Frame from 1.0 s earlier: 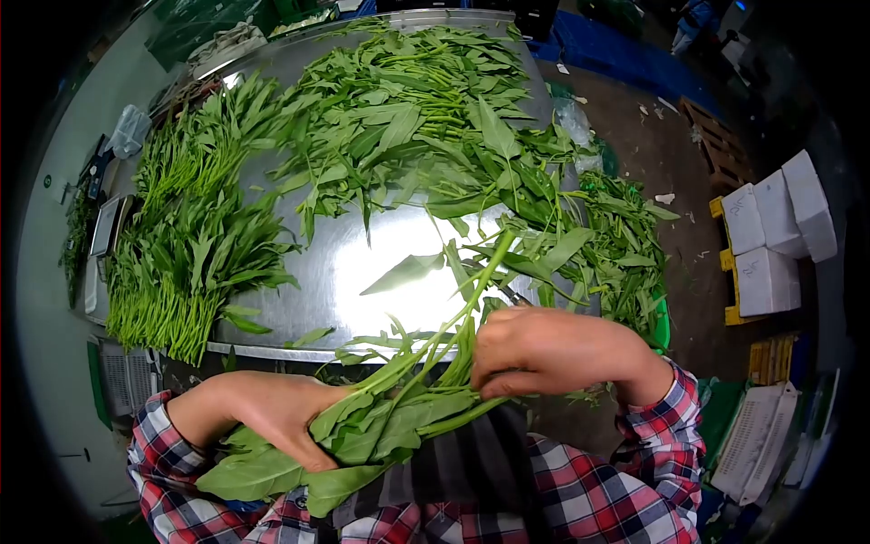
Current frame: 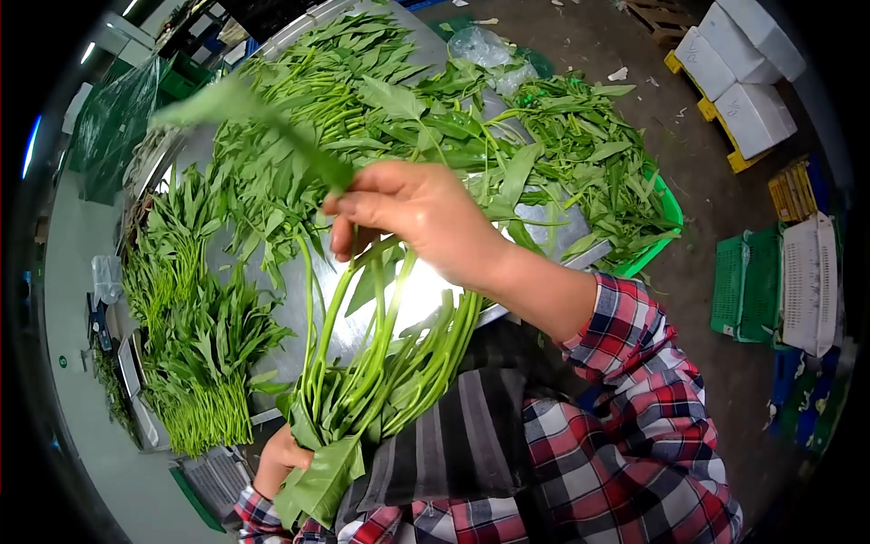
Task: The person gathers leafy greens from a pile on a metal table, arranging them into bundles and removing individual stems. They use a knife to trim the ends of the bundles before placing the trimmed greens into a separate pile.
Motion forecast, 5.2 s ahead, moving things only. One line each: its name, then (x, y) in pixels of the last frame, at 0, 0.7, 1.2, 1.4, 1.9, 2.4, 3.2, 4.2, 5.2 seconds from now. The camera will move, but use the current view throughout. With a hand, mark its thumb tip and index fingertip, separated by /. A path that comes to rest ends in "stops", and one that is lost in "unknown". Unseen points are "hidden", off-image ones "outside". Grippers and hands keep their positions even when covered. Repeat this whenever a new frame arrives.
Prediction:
large bunch of water spinach: (364, 388) (310, 404) (323, 449) (331, 450) (326, 391) (282, 347) (384, 280) (401, 298) (419, 284)
left hand: (321, 460)/(332, 411) (320, 456)/(328, 418) (288, 461)/(323, 430) (289, 454)/(318, 438) (246, 376)/(247, 349) (346, 396)/(381, 391) (397, 362)/(427, 348) (394, 401)/(414, 388) (388, 400)/(401, 387)
right hand: (347, 197)/(334, 212) (379, 324)/(379, 318) (318, 377)/(331, 368) (361, 399)/(361, 389) (414, 417)/(406, 387) (335, 399)/(332, 377) (454, 351)/(441, 340) (455, 362)/(449, 363) (443, 371)/(435, 366)

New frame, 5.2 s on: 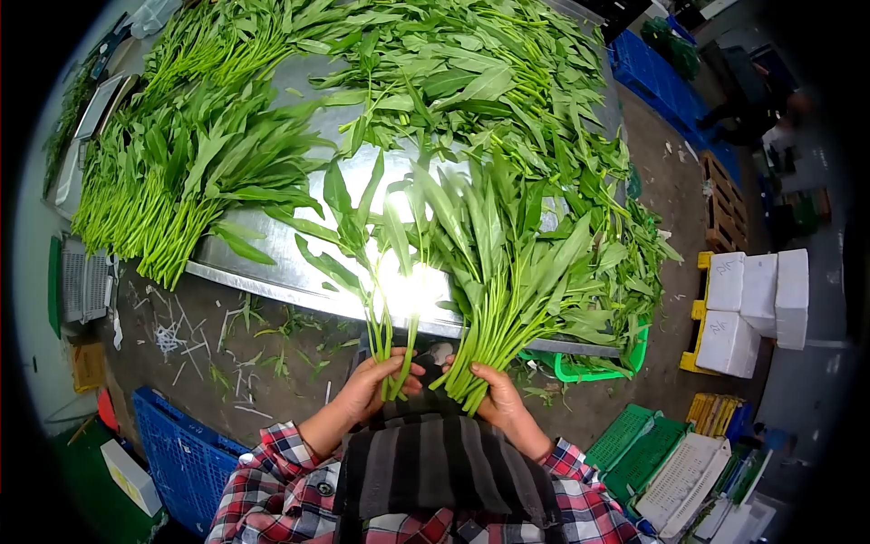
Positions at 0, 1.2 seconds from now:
large bunch of water spinach: (506, 279) (659, 311)
small bunch of water spinach stems: (378, 265) (359, 268)
left hand: (399, 359)/(413, 353) (366, 355)/(366, 340)
right hand: (472, 365)/(457, 354) (588, 337)/(585, 325)

